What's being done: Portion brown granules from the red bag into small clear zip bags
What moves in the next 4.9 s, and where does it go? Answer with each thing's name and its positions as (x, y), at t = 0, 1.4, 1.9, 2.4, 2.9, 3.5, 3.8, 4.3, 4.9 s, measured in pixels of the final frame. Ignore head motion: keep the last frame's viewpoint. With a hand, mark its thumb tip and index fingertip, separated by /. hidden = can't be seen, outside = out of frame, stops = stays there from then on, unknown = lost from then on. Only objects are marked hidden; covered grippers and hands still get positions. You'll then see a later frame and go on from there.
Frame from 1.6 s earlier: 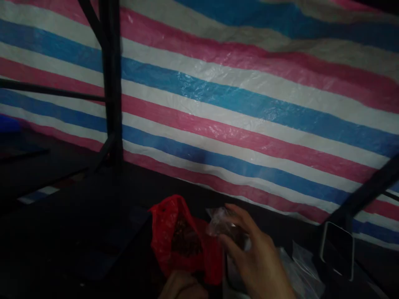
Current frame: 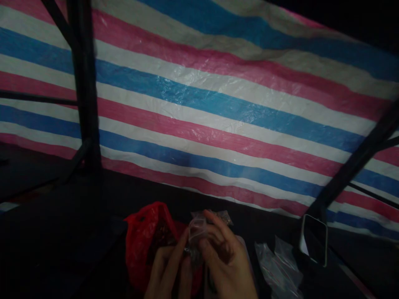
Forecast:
small clear zip bag of granules: (196, 237) (236, 261) (235, 259) (225, 230) (205, 226) (200, 224) (201, 229) stops
right hand: (198, 238)/(199, 213) (261, 225)/(254, 224) (238, 252)/(239, 229) (222, 225)/(228, 208) (209, 216)/(208, 214) (206, 215)/(211, 209) (204, 219)/(210, 209) (206, 219)/(214, 206) (207, 216)/(210, 207)

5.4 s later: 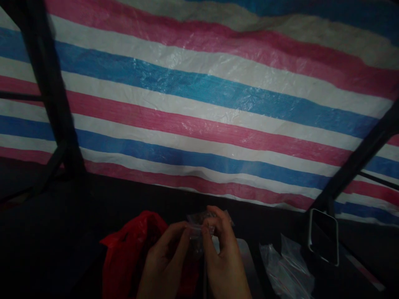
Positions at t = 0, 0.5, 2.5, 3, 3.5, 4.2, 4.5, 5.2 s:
small clear zip bag of granules: (196, 238) (199, 237) (237, 217) stops
small clear zip bag: hidden hidden (229, 296) (106, 268) (134, 263) (116, 254) (115, 252) (152, 249)
left hand: (191, 229)/(192, 228) (190, 231)/(191, 229) outside/(235, 266) (121, 252)/(128, 241) (147, 252)/(153, 260) (137, 238)/(139, 247) (134, 236)/(139, 247) (138, 254)/(150, 231)
right hand: (204, 224)/(206, 209) (210, 221)/(210, 206) (232, 278)/(235, 251) (168, 271)/(147, 257) unknown

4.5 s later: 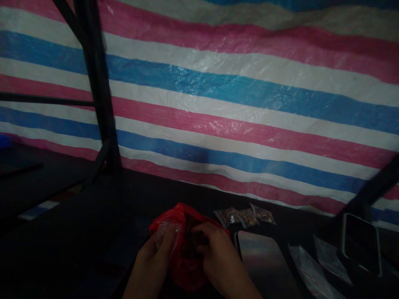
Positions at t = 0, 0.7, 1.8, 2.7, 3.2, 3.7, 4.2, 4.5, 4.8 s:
small clear zip bag: (163, 236) (189, 237) (189, 229) (180, 234) (171, 232) (194, 227) (193, 230) (197, 235) (198, 232)
small clear plastic scoop tube: hidden (202, 229) (214, 217) (197, 228) (198, 232) (214, 220) (210, 227) (207, 232) (207, 229)
left hand: (178, 223)/(180, 234) (178, 240)/(186, 221) (193, 231)/(194, 218) (188, 221)/(188, 230) (181, 218)/(180, 231) (188, 229)/(193, 220) (188, 233)/(195, 218) (190, 240)/(195, 222) (192, 238)/(194, 219)
right hand: (206, 251)/(189, 233) (207, 238)/(196, 220) (221, 223)/(206, 207) (208, 237)/(195, 225) (202, 241)/(191, 229) (213, 230)/(204, 213) (207, 236)/(201, 221) (212, 240)/(194, 228) (212, 235)/(190, 227)

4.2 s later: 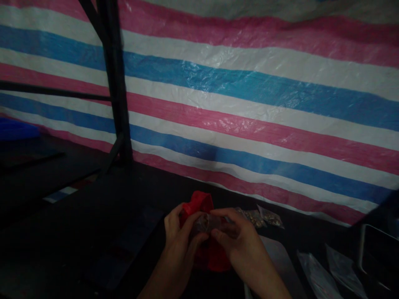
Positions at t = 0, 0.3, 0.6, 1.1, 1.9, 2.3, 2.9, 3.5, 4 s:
small clear zip bag: (199, 225) (203, 230) (205, 227) (189, 220) (182, 233) (178, 227) (199, 227) (198, 229) (201, 232)
small clear plastic scoop tube: (217, 223) (214, 227) (214, 224) (222, 209) hidden hidden (216, 221) (209, 225) (208, 229)
left hand: (195, 227)/(202, 213) (196, 234)/(202, 217) (198, 232)/(201, 214) (191, 223)/(191, 214) (193, 223)/(192, 232) (184, 211)/(187, 224) (193, 231)/(196, 215) (194, 232)/(195, 216) (195, 235)/(195, 216)
right hand: (214, 232)/(208, 216) (219, 236)/(202, 222) (219, 231)/(198, 221) (226, 217)/(218, 201) (220, 251)/(201, 235) (211, 254)/(195, 241) (222, 230)/(210, 212) (219, 238)/(195, 215) (219, 239)/(192, 218)

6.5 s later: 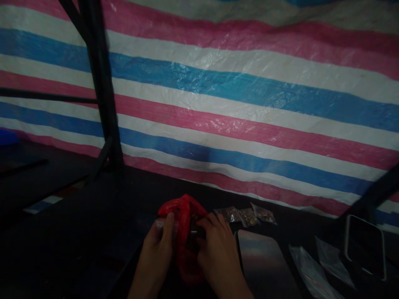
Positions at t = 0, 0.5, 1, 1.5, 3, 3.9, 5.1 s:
small clear zip bag: (163, 227) (166, 220) (164, 220) (180, 225) (198, 228) (269, 272) (235, 254)
small clear plastic scoop tube: (197, 232) (200, 222) (203, 229) (205, 219) hidden (208, 229) hidden
left hand: (179, 215)/(174, 229) (178, 204)/(175, 219) (179, 205)/(177, 221) (184, 226)/(185, 212) (213, 239)/(194, 202) (205, 230)/(207, 220) (248, 258)/(240, 231)
right hand: (208, 242)/(195, 225) (209, 235)/(199, 221) (207, 236)/(197, 223) (207, 228)/(199, 211) (209, 228)/(204, 229) (300, 225)/(289, 223) (255, 245)/(254, 254)

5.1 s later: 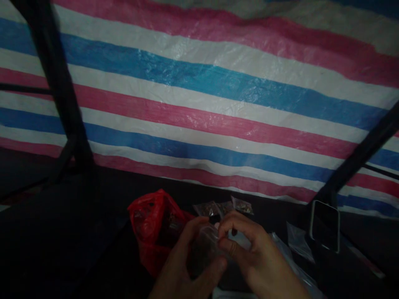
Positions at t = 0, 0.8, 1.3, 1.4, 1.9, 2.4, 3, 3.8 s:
small clear zip bag: (206, 248) (137, 221) (122, 217) (126, 219) (135, 225) (133, 227) (127, 221) (154, 232)
small clear plastic scoop tube: hidden hidden hidden hidden hidden hidden (176, 226) (154, 224)
left hand: (214, 250)/(211, 225) (151, 219)/(153, 216) (144, 213)/(144, 208) (147, 217)/(148, 212) (154, 220)/(156, 213) (154, 223)/(156, 216) (149, 220)/(147, 209) (160, 227)/(165, 219)
right hand: (221, 237)/(219, 246) (175, 235)/(157, 227) (180, 240)/(166, 227) (186, 241)/(171, 227) (174, 250)/(156, 241) (176, 250)/(162, 237) (181, 233)/(171, 219) (164, 230)/(136, 218)

